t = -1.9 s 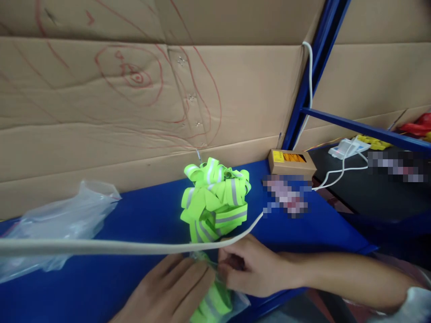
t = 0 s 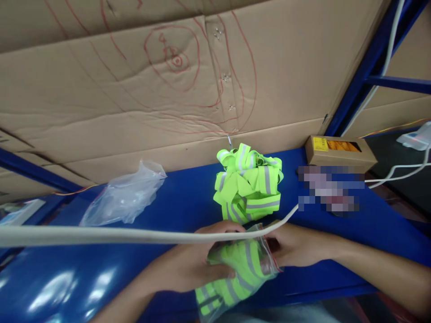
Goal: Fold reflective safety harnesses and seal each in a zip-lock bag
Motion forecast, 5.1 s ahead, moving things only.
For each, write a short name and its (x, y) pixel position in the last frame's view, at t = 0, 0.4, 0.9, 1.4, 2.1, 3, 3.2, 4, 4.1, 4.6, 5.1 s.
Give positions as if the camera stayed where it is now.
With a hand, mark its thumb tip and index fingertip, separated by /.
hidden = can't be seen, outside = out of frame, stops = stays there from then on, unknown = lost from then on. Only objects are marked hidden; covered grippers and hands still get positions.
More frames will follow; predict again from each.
clear zip-lock bag: (234, 274) (236, 267) (182, 265) (151, 181) (158, 189) stops
neon green reflective harness: (234, 274) (240, 262) (258, 209) (259, 163) (271, 151) stops
neon green reflective harness: (249, 197) (249, 197) (249, 197) (249, 197) (248, 203) (237, 191) (236, 188) (225, 195) (227, 197) (233, 206) (226, 215)
neon green reflective harness: (246, 161) (246, 161) (246, 161) (246, 161) (237, 167) (243, 165) (242, 164) (240, 169) stops
left hand: (233, 277)/(247, 237) (241, 263)/(246, 226) (182, 249)/(199, 213) (155, 175)/(137, 165) (240, 233)/(250, 206) (231, 216)/(233, 192) (237, 227)/(247, 205) (226, 211)/(216, 212) (221, 204)/(216, 207) (232, 219)/(225, 182) (232, 223)/(218, 188)
right hand: (264, 277)/(254, 268) (260, 255)/(258, 254) (273, 199)/(270, 197) (291, 157)/(283, 163) (263, 196)/(259, 169) (258, 210)/(257, 175) (258, 234)/(242, 207) (261, 231)/(248, 198) (261, 222)/(252, 189) (259, 219)/(241, 204) (257, 226)/(243, 207)

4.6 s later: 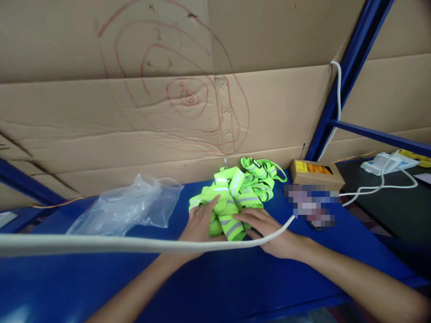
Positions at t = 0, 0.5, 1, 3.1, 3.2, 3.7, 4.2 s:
neon green reflective harness: (227, 218) (221, 224) (249, 223) (261, 242) (261, 242) (258, 252) (254, 259)
left hand: (224, 234)/(220, 197) (225, 235)/(213, 202) (227, 239)/(235, 216) (226, 259)/(233, 248) (229, 257)/(237, 245) (225, 235)/(240, 227) (217, 233)/(226, 231)
right hand: (250, 232)/(234, 217) (248, 236)/(236, 218) (255, 210)/(254, 192) (251, 229)/(258, 217) (250, 231)/(256, 218) (248, 234)/(251, 226) (244, 279)/(232, 227)

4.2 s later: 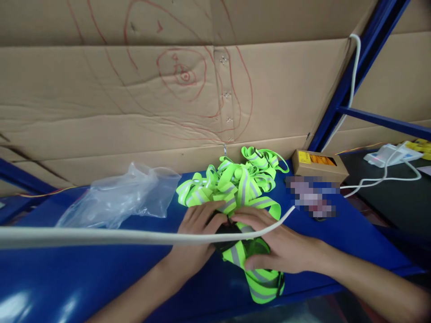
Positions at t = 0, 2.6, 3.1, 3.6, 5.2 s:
neon green reflective harness: (256, 251) hidden (153, 195) (199, 161) (239, 164)
right hand: (246, 272)/(233, 219) (267, 190)/(249, 189) (205, 192)/(201, 162) (184, 161)/(180, 158) (273, 114)/(271, 133)

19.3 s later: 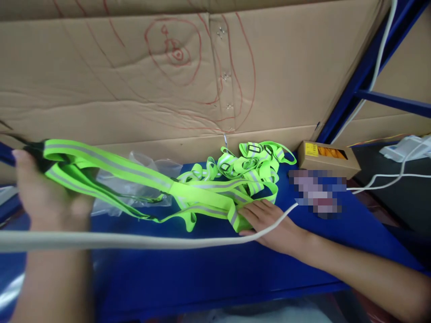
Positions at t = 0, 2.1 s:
neon green reflective harness: (172, 191) (151, 188)
left hand: (6, 156)/(57, 146) outside/(1, 153)
right hand: (239, 236)/(240, 215) (276, 191)/(267, 186)

